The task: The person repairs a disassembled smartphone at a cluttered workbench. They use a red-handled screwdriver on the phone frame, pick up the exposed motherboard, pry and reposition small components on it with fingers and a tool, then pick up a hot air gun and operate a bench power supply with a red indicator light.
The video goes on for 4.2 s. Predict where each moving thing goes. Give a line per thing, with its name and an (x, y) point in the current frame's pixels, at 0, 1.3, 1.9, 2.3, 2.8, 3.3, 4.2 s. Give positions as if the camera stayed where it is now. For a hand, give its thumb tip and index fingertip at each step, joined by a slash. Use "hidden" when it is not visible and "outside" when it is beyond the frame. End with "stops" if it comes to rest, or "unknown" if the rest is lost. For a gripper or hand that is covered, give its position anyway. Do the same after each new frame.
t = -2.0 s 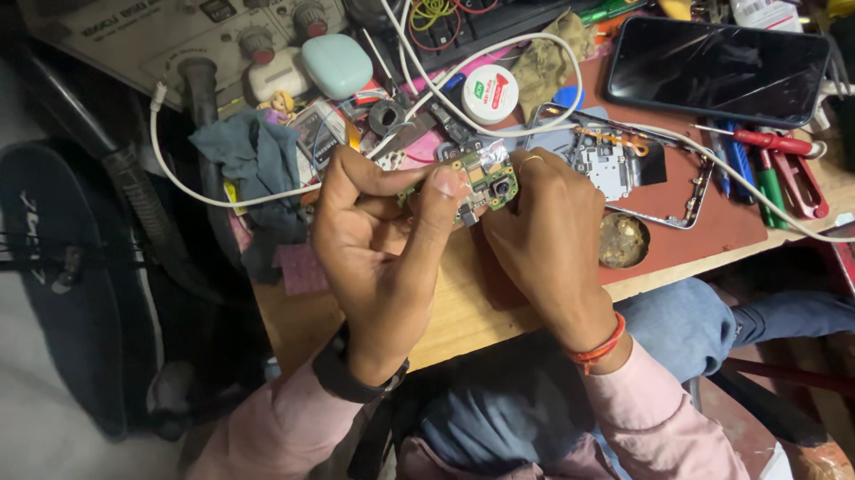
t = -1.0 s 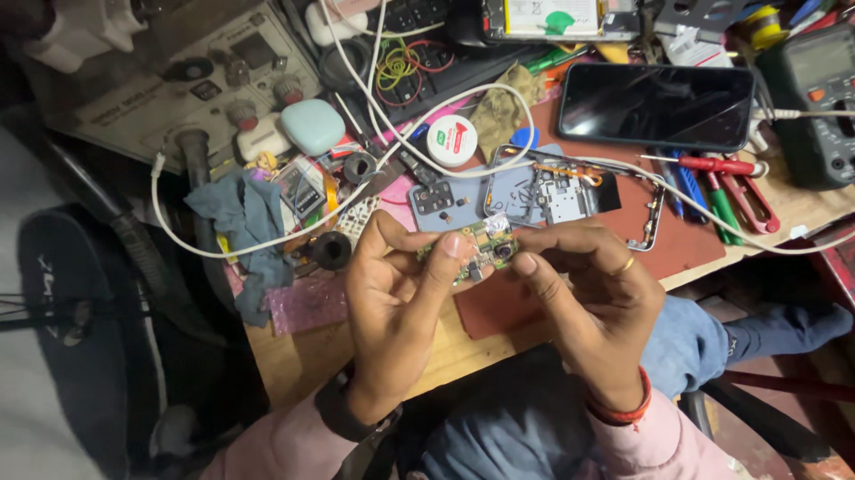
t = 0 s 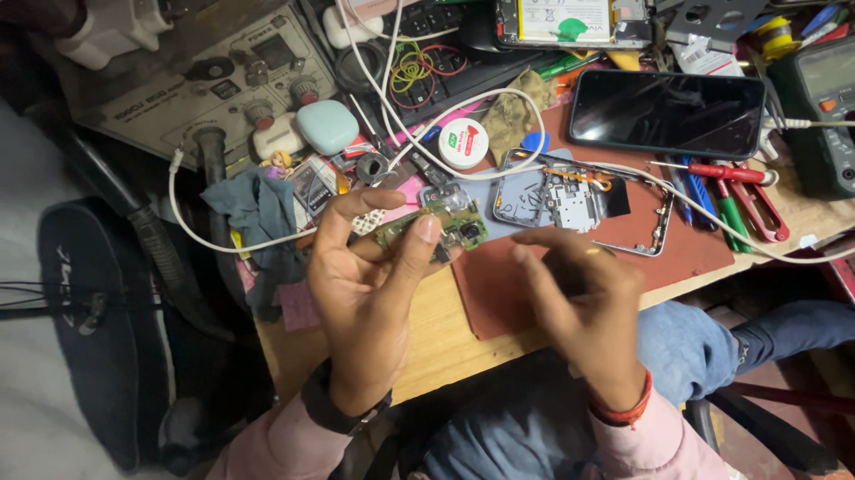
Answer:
green phone motherboard: (441, 229) (441, 233) (442, 233) (440, 233) (451, 236) (478, 246) (479, 250)
left hand: (426, 229)/(397, 196) (428, 229)/(396, 187) (428, 228)/(393, 189) (428, 229)/(389, 187) (443, 236)/(408, 192) (466, 250)/(434, 208) (470, 261)/(449, 225)
right hand: (521, 255)/(525, 236) (458, 275)/(484, 276) (462, 272)/(482, 273) (460, 273)/(481, 269) (511, 260)/(519, 243) (529, 260)/(538, 238) (514, 267)/(538, 259)

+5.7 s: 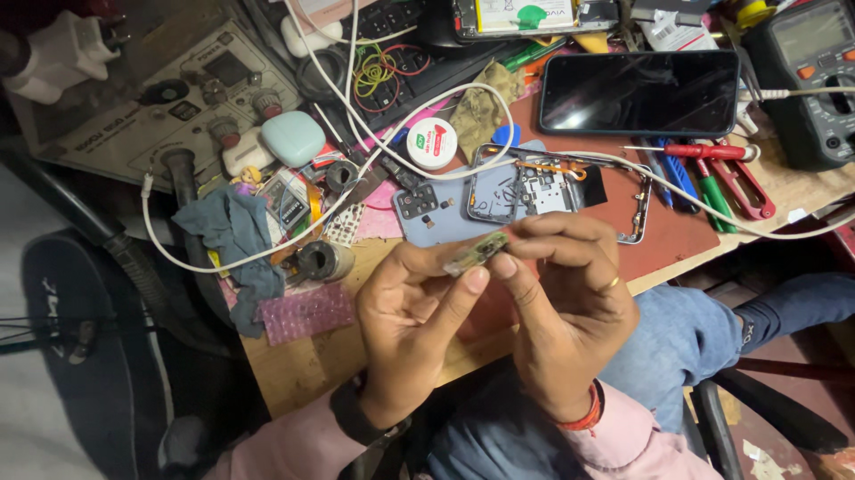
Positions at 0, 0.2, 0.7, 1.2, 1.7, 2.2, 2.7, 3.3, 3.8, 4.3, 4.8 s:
green phone motherboard: (476, 252) (464, 248) (463, 264) (470, 270) (464, 264) (470, 270) (475, 274) (471, 270) (472, 271) (451, 256) (394, 246)
small phone camera module: hidden hidden hidden hidden hidden hidden hidden (484, 271) (487, 280) (530, 274) hidden
left hand: (474, 277)/(463, 251) (461, 273)/(452, 246) (455, 279)/(446, 270) (458, 288)/(444, 294) (462, 283)/(440, 283) (464, 293)/(444, 293) (472, 296)/(455, 290) (468, 294)/(448, 289) (468, 297)/(445, 294) (448, 279)/(426, 268) (395, 272)/(366, 256)
right hand: (502, 261)/(522, 247) (495, 282)/(504, 260) (507, 292)/(485, 257) (515, 304)/(492, 264) (511, 285)/(507, 260) (489, 280)/(509, 267) (495, 276)/(520, 259) (493, 276)/(522, 262) (504, 272)/(521, 267) (526, 268)/(535, 264) (565, 214)/(571, 197)

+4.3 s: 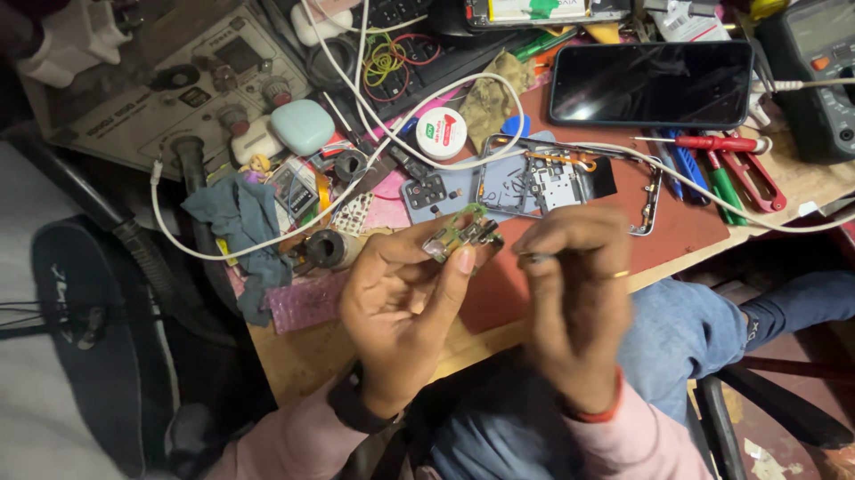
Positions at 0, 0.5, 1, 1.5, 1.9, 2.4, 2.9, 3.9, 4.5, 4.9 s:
green phone motherboard: (461, 235) (406, 222) (401, 218) (410, 216) (433, 247) (452, 314) (399, 330) (413, 327) (419, 319) (422, 318)
small phone camera module: (537, 256) hidden hidden hidden hidden (474, 211) stops
left hand: (458, 257)/(437, 246) (408, 248)/(380, 232) (400, 240)/(375, 230) (409, 237)/(385, 222) (427, 267)/(418, 245) (454, 317)/(460, 285) (395, 338)/(403, 312) (400, 372)/(392, 312) (401, 355)/(402, 313) (399, 352)/(402, 313)
right hand: (536, 244)/(545, 240) (574, 195)/(580, 178) (480, 217)/(483, 203) (469, 216)/(481, 208) (510, 255)/(505, 228) (597, 324)/(601, 311) (561, 343)/(562, 313) (460, 397)/(439, 356) (448, 394)/(428, 351) (455, 384)/(427, 350)

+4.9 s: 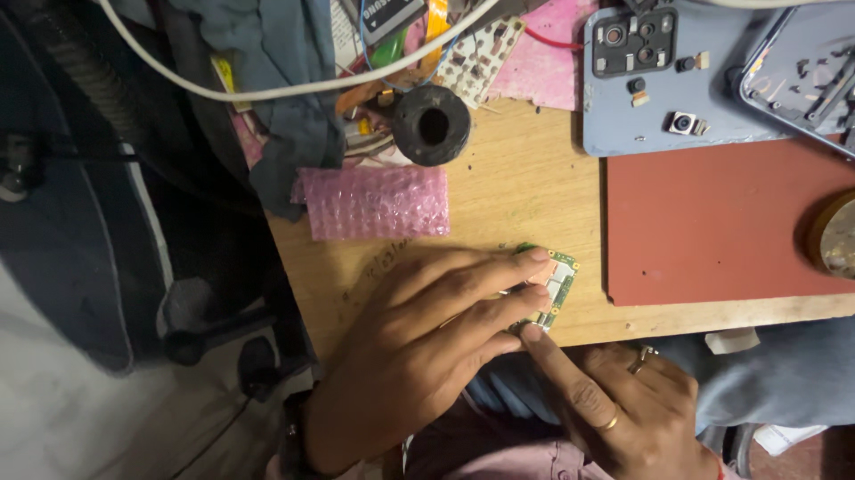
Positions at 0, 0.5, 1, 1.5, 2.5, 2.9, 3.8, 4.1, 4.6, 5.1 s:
green phone motherboard: (545, 288) (542, 292) (548, 303) (555, 295) (549, 305) (540, 322) stops
black solder wire spool: (430, 125) (430, 125) (430, 125) (430, 125) (430, 125) (430, 125) (608, 283) (591, 290) stops
left hand: (515, 346)/(538, 295) (506, 352)/(538, 301) (537, 415)/(544, 349) (535, 355)/(541, 323) (546, 367)/(522, 316) (475, 266)/(394, 180) (607, 350)/(662, 258) (598, 338)/(640, 209) (455, 332)/(455, 314) (387, 307)/(392, 293)
right hand: (550, 365)/(538, 331) (543, 380)/(538, 334) (723, 416)/(747, 404) (708, 367)/(719, 355) (751, 416)/(730, 380) (749, 403)/(737, 369) (736, 384)/(745, 360) (738, 379)/(742, 358) (823, 401)/(843, 369) outside

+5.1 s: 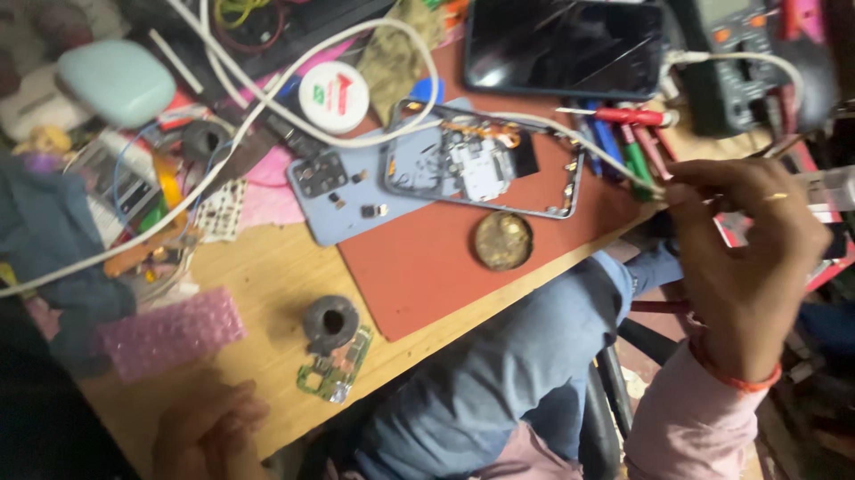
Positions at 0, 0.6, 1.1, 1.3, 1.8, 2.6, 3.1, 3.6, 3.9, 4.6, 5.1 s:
left hand: (230, 402)/(232, 387) (246, 389)/(242, 375) outside outside outside unknown
right hand: (679, 190)/(680, 174) (574, 146)/(566, 127) (671, 169)/(681, 150) (690, 202)/(713, 177) (656, 296)/(685, 260) outside outside (339, 212)/(293, 175) (127, 96)/(1, 55) (62, 131)/outside (45, 153)/outside

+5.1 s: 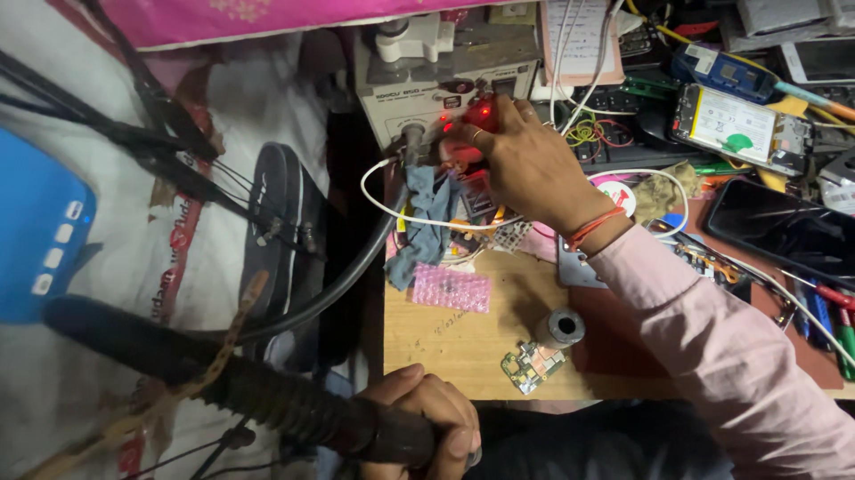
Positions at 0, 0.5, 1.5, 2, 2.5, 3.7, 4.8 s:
black hot air gun: (314, 411) (317, 410) (458, 302) (473, 280) (584, 316) (520, 339) (477, 284)
left hand: (467, 418)/(405, 364) (478, 414)/(428, 358) (596, 351)/(572, 288) (596, 335)/(580, 294) (634, 355)/(622, 335) (557, 342)/(549, 329) (513, 288)/(495, 270)
right hand: (474, 178)/(452, 126) (602, 122)/(584, 105) (755, 310)/(762, 280) (747, 423)/(754, 407) (776, 432)/(777, 421) outside (834, 325)/(842, 307)

